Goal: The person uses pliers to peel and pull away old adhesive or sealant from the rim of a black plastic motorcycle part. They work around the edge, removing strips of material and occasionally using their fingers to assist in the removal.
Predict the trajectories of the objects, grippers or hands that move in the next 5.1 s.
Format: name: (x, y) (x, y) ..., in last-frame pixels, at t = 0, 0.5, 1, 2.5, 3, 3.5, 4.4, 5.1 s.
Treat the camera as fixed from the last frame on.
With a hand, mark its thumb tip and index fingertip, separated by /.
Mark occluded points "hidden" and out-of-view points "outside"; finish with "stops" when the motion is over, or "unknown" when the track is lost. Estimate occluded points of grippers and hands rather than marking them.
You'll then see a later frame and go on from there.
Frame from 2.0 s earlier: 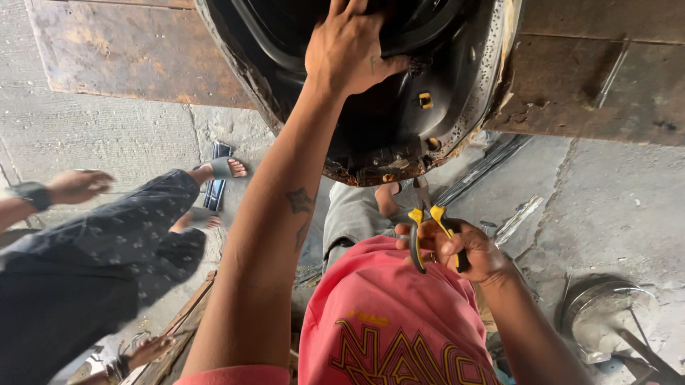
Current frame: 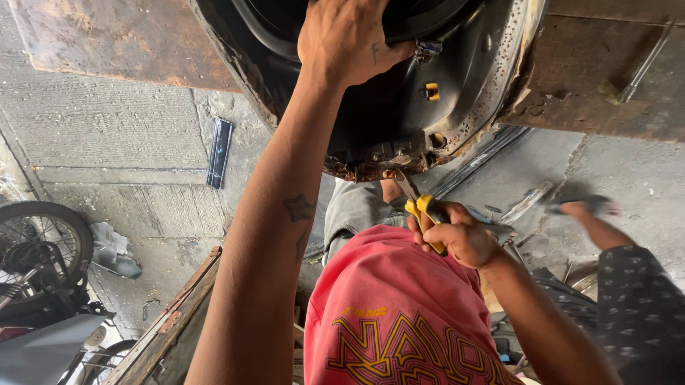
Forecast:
yellow and black pliers: (422, 209) (410, 210) (414, 203) (400, 199) (408, 210) (473, 203) (461, 171) (514, 131)
black plastic motorcycle seat base: (369, 75) (368, 72) (371, 75) hidden (369, 77) (375, 85) (388, 80) (409, 65)
right hand: (429, 234)/(431, 239) (440, 237)/(393, 210) (426, 228)/(422, 222) (419, 224)/(393, 201) (429, 229)/(411, 228) (468, 223)/(463, 203) (462, 144)/(460, 143) (489, 141)/(503, 121)

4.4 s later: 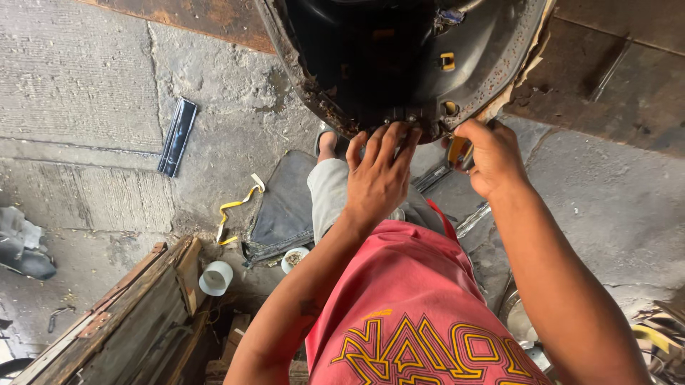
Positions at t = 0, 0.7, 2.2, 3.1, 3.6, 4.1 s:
yellow and black pliers: (460, 150) (499, 124) (568, 69) stops
black plastic motorcycle seat base: (401, 53) (419, 45) (427, 50) (418, 53) (405, 45) (407, 38)
left hand: (403, 161)/(416, 125) (408, 156)/(425, 128) (398, 141)/(403, 123) (399, 158)/(412, 145) (422, 118)/(425, 99) outside
right hand: (460, 126)/(457, 127) (476, 132)/(488, 117) (440, 143)/(444, 134) (429, 144)/(414, 168) (429, 143)/(412, 161) (438, 156)/(428, 181)

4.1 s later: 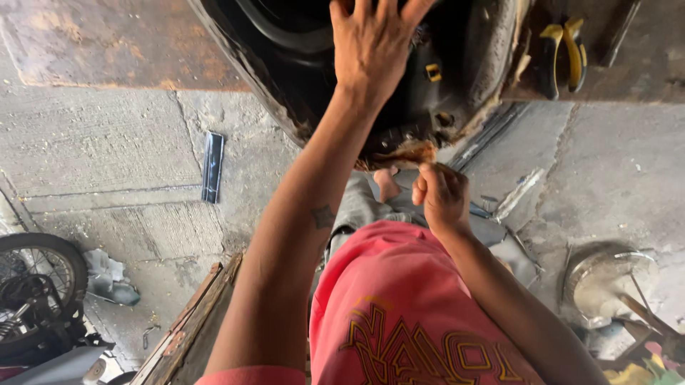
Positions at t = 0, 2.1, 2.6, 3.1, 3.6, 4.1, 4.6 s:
black plastic motorcycle seat base: (369, 64) (371, 68) (360, 48) (356, 22) (354, 25) (352, 27) (356, 12)
thin metal prying tool: (622, 34) (622, 34) (622, 34) (616, 15) (484, 123) (476, 108) (470, 116)
right hand: (430, 166)/(426, 191) (433, 161)/(426, 171) (470, 140)/(478, 142) (596, 44)/(614, 34) (483, 146)/(482, 134) (476, 131)/(483, 137) (459, 131)/(466, 134)

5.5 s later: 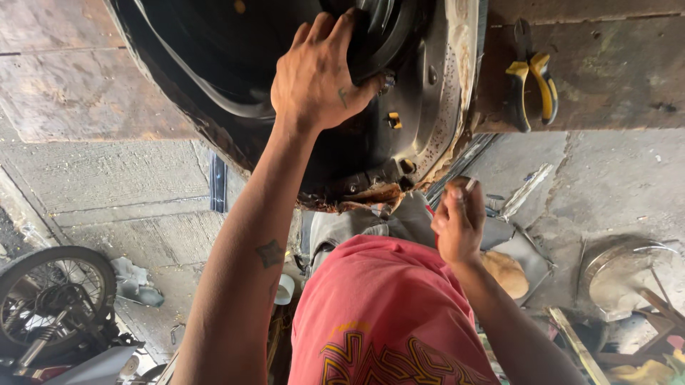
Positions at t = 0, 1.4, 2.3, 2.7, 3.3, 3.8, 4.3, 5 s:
black plastic motorcycle seat base: (305, 88) (303, 97) (307, 99) (322, 124) (333, 149) (342, 119) (342, 106) (341, 109)
thin metal prying tool: (469, 187) (464, 188) (428, 197) (417, 205) hidden hidden hidden (662, 140)
left hand: (379, 80)/(350, 4) (371, 75)/(347, 15) (371, 71)/(342, 24) (329, 155)/(303, 144) (376, 204)/(375, 191) (367, 190)/(365, 181) (357, 168)/(351, 162) (351, 220)/(349, 205)
right hand: (446, 188)/(445, 188) (438, 198)/(438, 199) (404, 193)/(417, 199) (400, 193)/(400, 200) (406, 189)/(403, 188) (400, 172)/(404, 167) (423, 177)/(433, 163) (530, 91)/(599, 33)

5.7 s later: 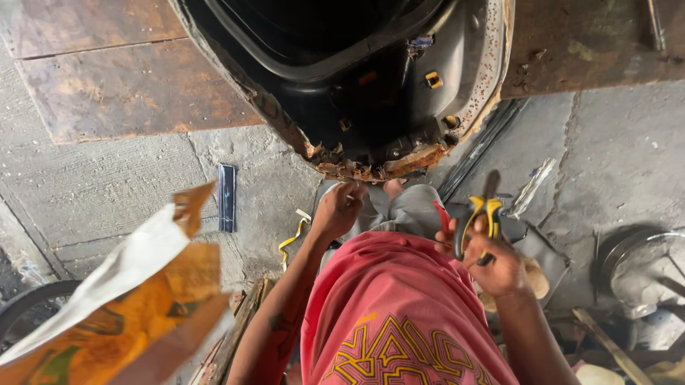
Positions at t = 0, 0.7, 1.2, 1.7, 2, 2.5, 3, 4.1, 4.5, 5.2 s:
yellow and black pliers: (483, 216) (435, 207) (438, 214) (488, 223) (498, 226) (466, 143) (514, 189) (501, 208) (494, 219) (476, 228)
black plastic motorcycle seat base: (353, 75) (359, 82) (360, 82) (370, 64) (371, 62) (350, 73) (373, 71) (352, 80) (374, 64) (382, 36)
left hand: (357, 199)/(363, 190) (343, 185)/(339, 186) (290, 155)/(289, 139) (390, 188)/(392, 165) (393, 180)/(389, 168) (343, 194)/(343, 193) (384, 173)/(387, 150) (358, 193)/(368, 187) (394, 189)/(393, 160) (385, 181)/(399, 179)
right hand: (475, 239)/(476, 221) (451, 230)/(451, 214) (437, 258)/(446, 217) (461, 262)/(482, 222) (467, 262)/(485, 224) (437, 177)/(458, 142) (477, 216)/(490, 191) (479, 234)/(481, 212) (469, 244)/(476, 218) (443, 255)/(453, 231)

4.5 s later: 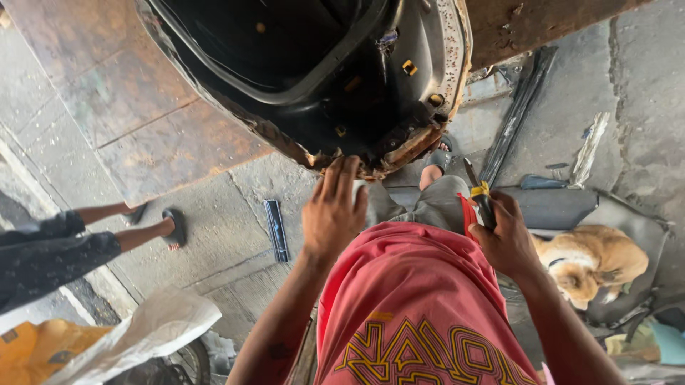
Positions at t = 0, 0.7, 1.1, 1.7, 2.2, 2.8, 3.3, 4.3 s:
yellow and black pliers: (479, 195) (457, 209) (421, 188) (413, 187) (409, 186) (400, 187) (400, 184) (419, 188)
black plastic motorcycle seat base: (316, 73) (321, 45) (312, 51) (321, 62) (325, 70) (324, 74) (315, 72) (313, 73)
left hand: (364, 183)/(356, 156) (362, 177)/(372, 173) (352, 191)/(358, 174) (353, 182)/(354, 174) (347, 188)/(349, 181) (345, 186)/(346, 178) (339, 185)/(342, 178) (328, 177)/(332, 155)
right hand: (474, 225)/(476, 196) (445, 241)/(451, 214) (425, 231)/(430, 194) (426, 227)/(423, 192) (423, 229)/(423, 193) (408, 228)/(410, 197) (410, 228)/(407, 198) (425, 230)/(415, 194)

